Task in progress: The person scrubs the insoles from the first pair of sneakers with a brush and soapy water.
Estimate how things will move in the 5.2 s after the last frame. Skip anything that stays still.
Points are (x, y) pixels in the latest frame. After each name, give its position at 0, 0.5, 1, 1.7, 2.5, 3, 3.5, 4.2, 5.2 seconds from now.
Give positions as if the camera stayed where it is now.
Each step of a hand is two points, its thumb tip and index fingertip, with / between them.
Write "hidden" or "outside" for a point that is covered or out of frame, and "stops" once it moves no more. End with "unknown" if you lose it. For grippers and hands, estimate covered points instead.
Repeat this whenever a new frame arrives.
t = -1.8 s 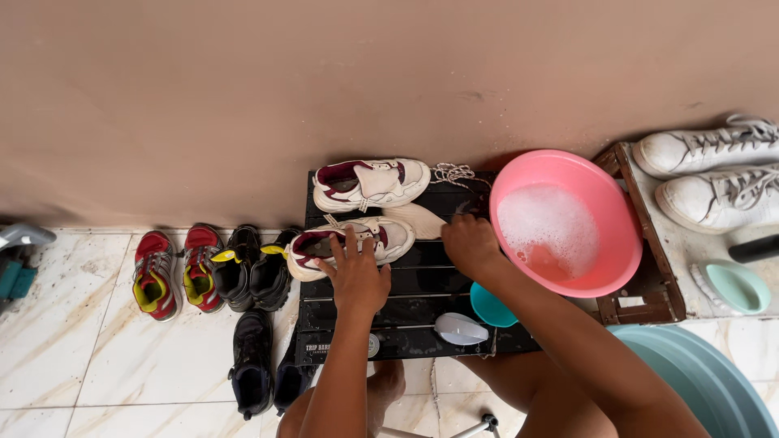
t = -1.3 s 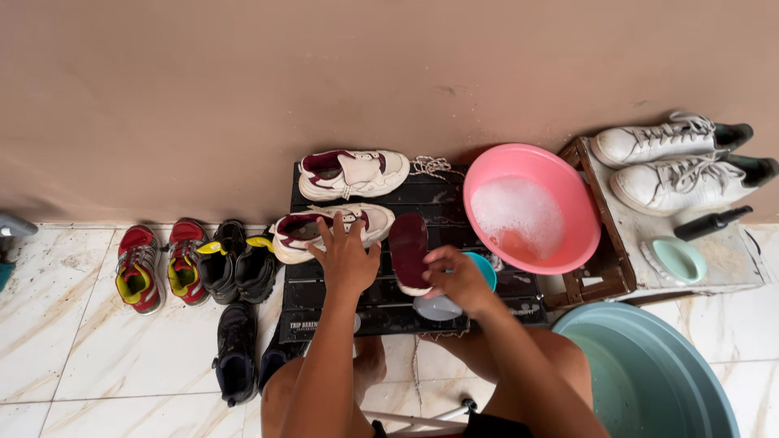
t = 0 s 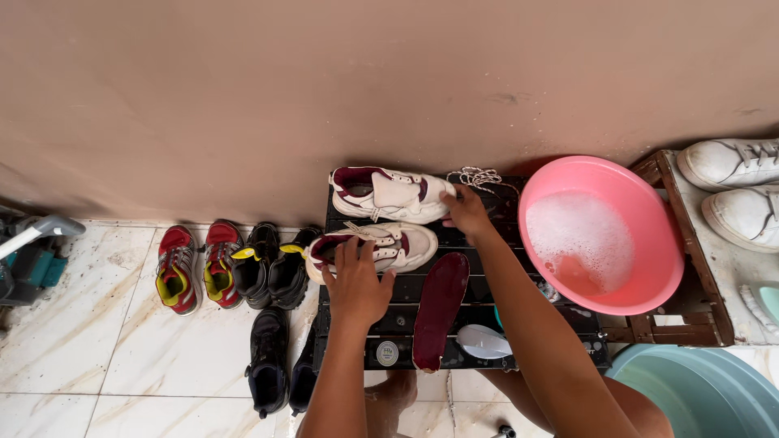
maroon insole: (439, 310) (439, 310) (439, 310) (439, 310) (438, 312) (387, 312) (385, 319) stops
maroon insole: hidden hidden (412, 124) (452, 274) (465, 257) (453, 311) (456, 323) (446, 321) (469, 324)
pale blue-white scrub brush: (483, 342) (483, 342) (483, 342) (483, 342) (483, 342) (483, 342) (476, 342) (596, 249) (551, 271)
small turquoise bowl: (503, 318) (503, 318) (503, 318) (503, 318) (503, 318) (503, 318) (503, 318) (528, 315) (491, 237)
cream and maroon sneaker: (371, 251) (369, 258) (367, 258) (377, 239) (384, 241) stops
left hand: (389, 268)/(372, 244) (383, 273)/(364, 250) (380, 286)/(368, 248) (377, 256)/(379, 233) (433, 319)/(406, 287) (360, 326)/(354, 308) (438, 351)/(432, 313) (505, 356)/(517, 326) (471, 361)/(461, 320)
right hand: (442, 190)/(449, 189) (443, 196)/(444, 206) (480, 146)/(477, 152) (528, 288)/(516, 290) (497, 315)/(492, 288) (443, 369)/(436, 351) (488, 367)/(479, 330) (602, 263)/(597, 264) (550, 279)/(567, 275)

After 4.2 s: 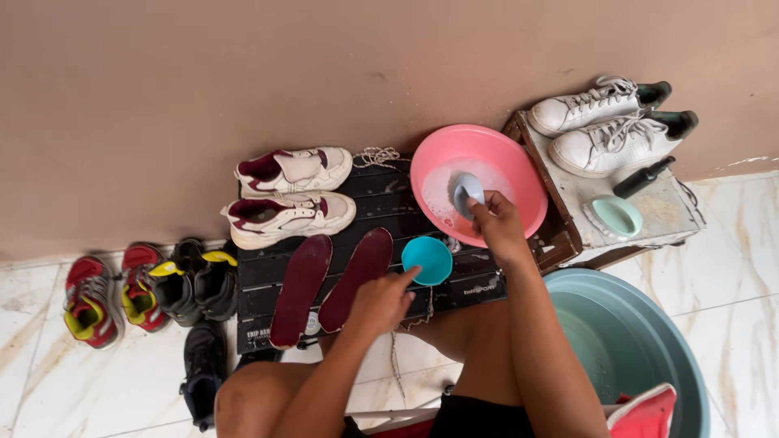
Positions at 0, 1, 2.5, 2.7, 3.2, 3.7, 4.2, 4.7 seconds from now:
maroon insole: (355, 277) (377, 277) (376, 285) (379, 291) stops
pale blue-white scrub brush: (469, 193) (438, 218) (379, 278) (381, 289) (400, 250) (386, 277) (377, 291) (391, 263)
small turquoise bowl: (426, 260) (390, 203) stops
left hand: (409, 297)/(418, 271) (388, 313)/(376, 281) (390, 355)/(390, 305) (387, 363)/(388, 311) (385, 368)/(390, 314) (388, 366)/(389, 314) (395, 356)/(392, 312) (394, 349)/(390, 312)
right hand: (471, 202)/(470, 205) (434, 223)/(450, 219) (375, 286)/(375, 264) (381, 308)/(367, 266) (401, 267)/(388, 236) (395, 286)/(371, 261) (380, 300)/(352, 273) (399, 278)/(380, 249)

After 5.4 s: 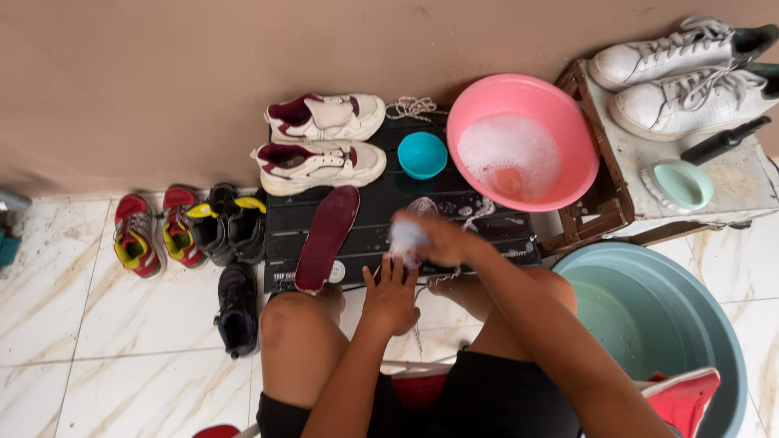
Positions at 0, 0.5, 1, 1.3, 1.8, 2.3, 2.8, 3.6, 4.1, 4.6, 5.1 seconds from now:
pale blue-white scrub brush: (409, 234) (404, 246) (416, 215) (416, 216) (430, 202) (426, 218) (425, 232) (417, 252) (418, 222) (430, 203) (437, 194)
right hand: (409, 250)/(395, 215) (410, 259)/(388, 224) (419, 233)/(406, 200) (419, 232)/(406, 201) (430, 220)/(426, 179) (434, 234)/(417, 201) (428, 250)/(411, 224) (421, 270)/(401, 233) (422, 240)/(412, 207) (430, 223)/(426, 183) (433, 211)/(434, 174)

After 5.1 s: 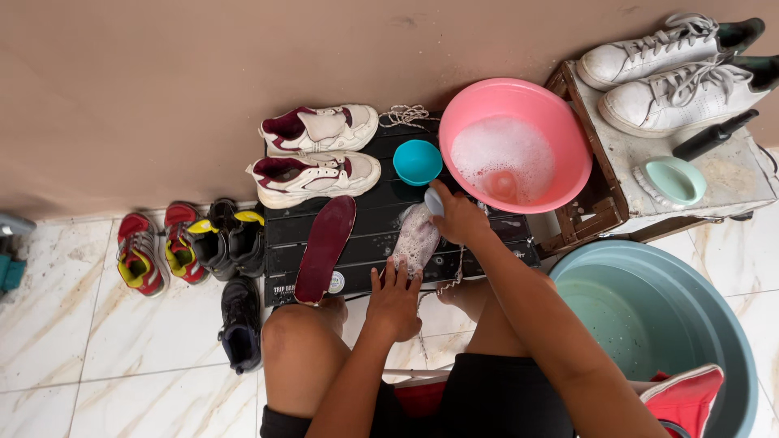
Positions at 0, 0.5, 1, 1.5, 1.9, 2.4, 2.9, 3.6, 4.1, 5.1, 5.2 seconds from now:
maroon insole: (413, 249) (413, 251) (411, 251) (411, 252) (412, 251) (412, 249) (415, 249) (415, 249) (414, 248) (420, 235) (422, 234)
pale blue-white scrub brush: (435, 202) (430, 214) (415, 237) (415, 232) (426, 215) (417, 246) (433, 213) (421, 248) (422, 244) (438, 223) (415, 253)
left hand: (417, 319)/(418, 273) (416, 319)/(419, 273) (418, 319)/(419, 274) (419, 318)/(420, 274) (418, 318)/(421, 272) (418, 319)/(420, 276) (420, 317)/(422, 270) (410, 308)/(421, 273) (414, 306)/(416, 278) (396, 280)/(410, 265) (395, 281)/(405, 272)
right hand: (431, 219)/(430, 182) (428, 232)/(427, 197) (411, 253)/(401, 220) (414, 247)/(404, 218) (419, 232)/(424, 200) (414, 263)/(409, 227) (436, 230)/(430, 195) (428, 261)/(408, 229) (430, 258)/(411, 225) (439, 242)/(433, 203) (402, 262)/(402, 227)

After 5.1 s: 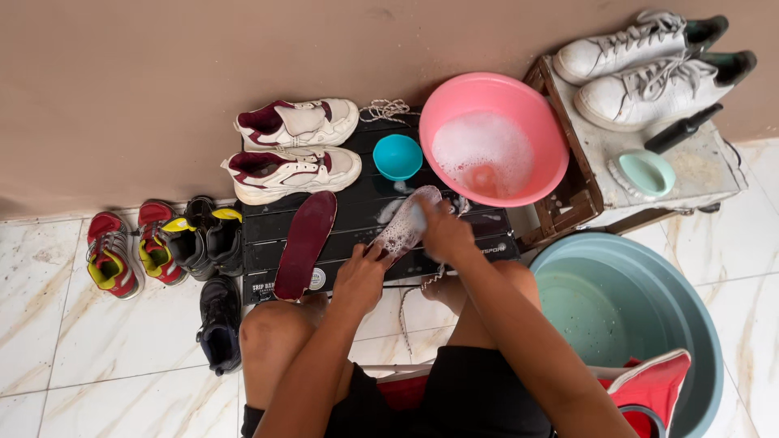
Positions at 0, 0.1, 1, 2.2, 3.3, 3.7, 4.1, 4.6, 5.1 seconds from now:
pale blue-white scrub brush: (420, 218) (397, 249) (414, 232) (412, 210) (397, 237) (399, 239) (414, 213) (401, 234) (393, 245)
left hand: (379, 276)/(393, 261) (378, 277)/(388, 267) (376, 293)/(388, 268) (375, 288)/(388, 270) (378, 290)/(389, 269) (380, 292)/(390, 270) stops
right hand: (421, 237)/(415, 198) (384, 257)/(384, 222) (402, 251)/(397, 215) (407, 230)/(406, 193) (397, 252)/(390, 216) (395, 253)/(391, 216) (412, 230)/(414, 191) (404, 249)/(392, 214) (395, 259)/(382, 224)

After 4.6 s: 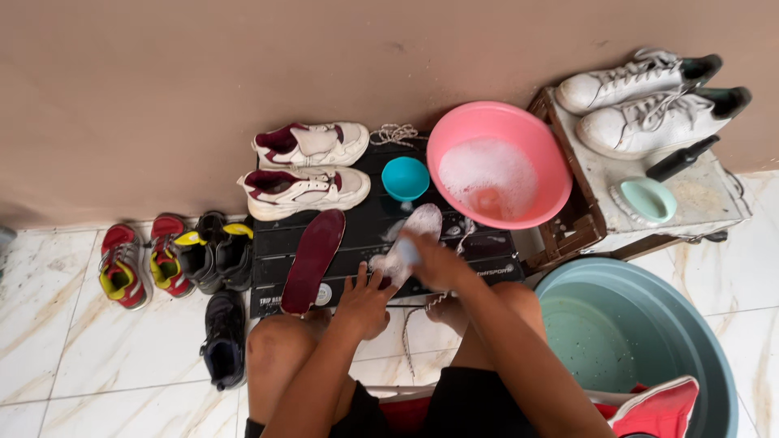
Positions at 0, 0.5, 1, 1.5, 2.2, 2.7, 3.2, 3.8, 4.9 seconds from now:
pale blue-white scrub brush: (408, 252) (400, 262) (422, 237) (427, 235) (418, 227) (424, 224) (417, 258) (433, 231) (426, 225)
left hand: (385, 311)/(396, 288) (387, 312)/(396, 288) (388, 310)/(397, 286) (388, 311)/(396, 286) (388, 312)/(396, 287) (389, 313)/(397, 286) (389, 313)/(397, 288) (389, 311)/(397, 287) (383, 295)/(390, 293)
right hand: (411, 267)/(399, 232) (402, 276)/(390, 241) (428, 253)/(422, 216) (421, 251)/(423, 216) (421, 248)/(414, 213) (423, 241)/(424, 207) (408, 271)/(400, 243) (429, 248)/(430, 214) (425, 242)/(431, 205)

